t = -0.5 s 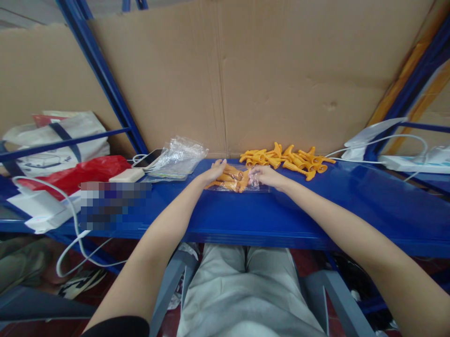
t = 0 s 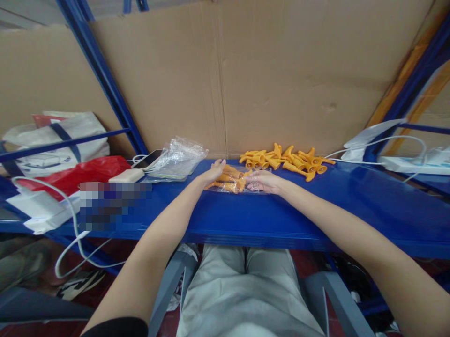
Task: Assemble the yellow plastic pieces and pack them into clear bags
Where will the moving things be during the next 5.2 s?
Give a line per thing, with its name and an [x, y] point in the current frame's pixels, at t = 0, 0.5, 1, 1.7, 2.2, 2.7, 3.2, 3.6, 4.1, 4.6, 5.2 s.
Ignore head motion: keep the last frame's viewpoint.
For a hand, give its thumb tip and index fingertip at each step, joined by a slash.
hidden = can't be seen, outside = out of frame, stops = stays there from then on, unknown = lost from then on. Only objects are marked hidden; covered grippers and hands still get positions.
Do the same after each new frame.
yellow plastic toy leg: hidden hidden [307, 155] [313, 141] [271, 173] [258, 174] [248, 175] [250, 178] [245, 178] [237, 175] hidden
left hand: [224, 159]/[223, 159] [230, 168]/[230, 163] [226, 167]/[224, 162] [224, 167]/[221, 162] [224, 167]/[221, 162] [227, 164]/[224, 162] unknown
right hand: [241, 180]/[246, 178] [245, 180]/[247, 176] [300, 151]/[300, 151] [305, 142]/[308, 143] [265, 175]/[259, 171] [256, 179]/[246, 171] [247, 179]/[241, 173] [253, 172]/[257, 175] [253, 173]/[258, 180] [254, 178]/[252, 180] [259, 173]/[260, 177]

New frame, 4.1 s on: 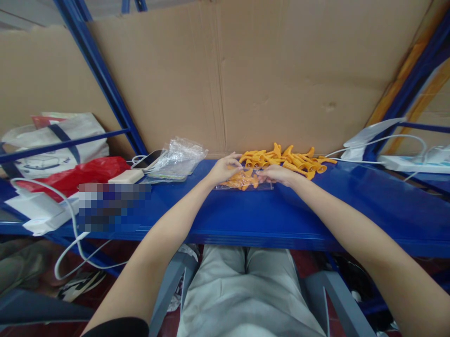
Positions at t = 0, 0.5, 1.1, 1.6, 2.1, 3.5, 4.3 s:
clear bag with colorful header: [239, 179] [235, 178] [233, 182] [241, 190] [239, 192] [246, 190] [244, 188]
left hand: [241, 168]/[242, 170] [228, 155]/[232, 159] [225, 152]/[227, 163] [226, 160]/[228, 168] [233, 167]/[233, 167] [223, 174]/[228, 173] [225, 167]/[231, 170]
right hand: [253, 173]/[258, 180] [254, 178]/[252, 180] [259, 173]/[260, 177] [264, 161]/[272, 171] [260, 169]/[260, 169] [269, 174]/[266, 173] [258, 166]/[269, 176]

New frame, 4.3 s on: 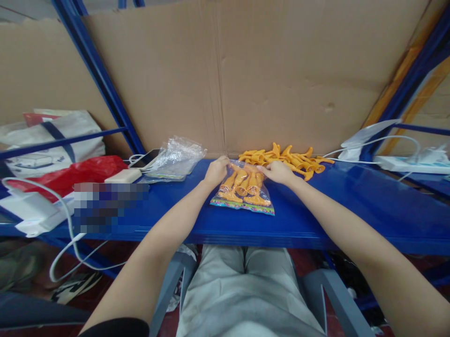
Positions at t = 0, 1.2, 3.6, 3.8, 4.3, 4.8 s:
clear bag with colorful header: [243, 188] [256, 195] [379, 175] stops
left hand: [224, 167]/[230, 170] [235, 171]/[239, 176] [217, 164]/[223, 168] stops
right hand: [256, 166]/[268, 176] [264, 149]/[262, 154] [351, 167]/[372, 165] [347, 170]/[368, 168] [353, 168]/[373, 164] [352, 169]/[375, 165]

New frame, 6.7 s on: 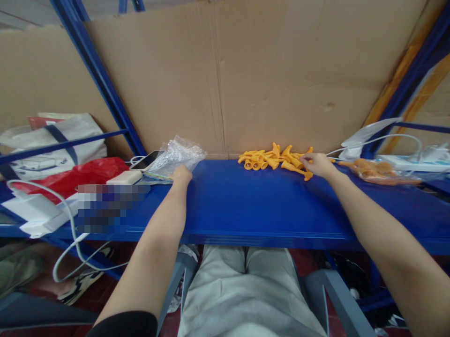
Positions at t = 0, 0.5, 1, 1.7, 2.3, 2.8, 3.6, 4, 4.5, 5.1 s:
clear bag with colorful header: [177, 158] [198, 147] [235, 162] [235, 167] [238, 167] [236, 166] stops
yellow plastic toy leg: hidden hidden hidden hidden hidden [288, 167] [289, 177] [286, 181] [285, 175] [279, 161]
left hand: [189, 174]/[185, 169] [199, 157]/[204, 145] [220, 176]/[228, 181] [237, 178]/[239, 173] [236, 173]/[238, 171] [232, 174]/[233, 170] [230, 174]/[230, 170] [230, 174]/[229, 170] [229, 177]/[228, 171] [228, 180]/[229, 172]
right hand: [302, 160]/[297, 162] [301, 160]/[297, 162] [300, 161]/[297, 165] [258, 178]/[250, 173] [260, 175]/[258, 179] [276, 162]/[275, 162] [292, 169]/[290, 172] [278, 177]/[288, 183] [286, 180]/[297, 182] [278, 160]/[284, 163]

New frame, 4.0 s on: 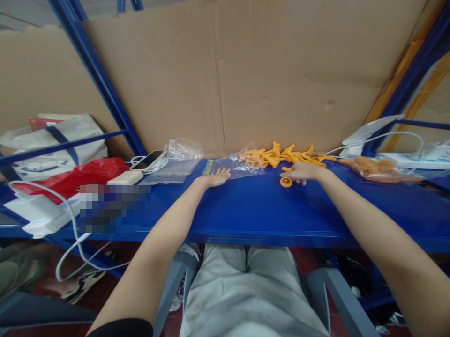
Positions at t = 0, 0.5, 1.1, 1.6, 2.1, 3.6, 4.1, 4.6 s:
clear bag with colorful header: [233, 165] [233, 165] [233, 165] [231, 167] [229, 166] [230, 174] [233, 174] [240, 174]
yellow plastic toy leg: [287, 180] [286, 173] [279, 160] [269, 169] [270, 170] [225, 177] [224, 177] [230, 177]
left hand: [231, 173]/[230, 170] [230, 176]/[229, 170] [229, 180]/[229, 171] [228, 176]/[235, 168] [247, 172]/[250, 175] [216, 158]/[231, 167] [221, 158]/[221, 155] [228, 166]/[228, 162]
right hand: [279, 176]/[289, 182] [287, 179]/[298, 180] [278, 159]/[285, 162] [273, 170]/[272, 167] [276, 171]/[273, 168] [235, 178]/[233, 180] [239, 178]/[230, 175] [261, 158]/[256, 161]

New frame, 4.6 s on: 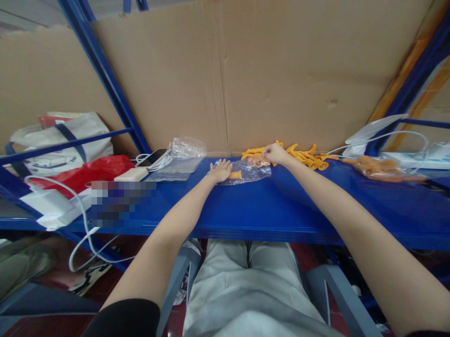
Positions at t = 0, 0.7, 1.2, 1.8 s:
yellow plastic toy leg: hidden [269, 158] [273, 142] [269, 164]
right hand: [264, 156]/[259, 159] [263, 164]/[264, 159] [280, 146]/[282, 141] [275, 163]/[275, 159]

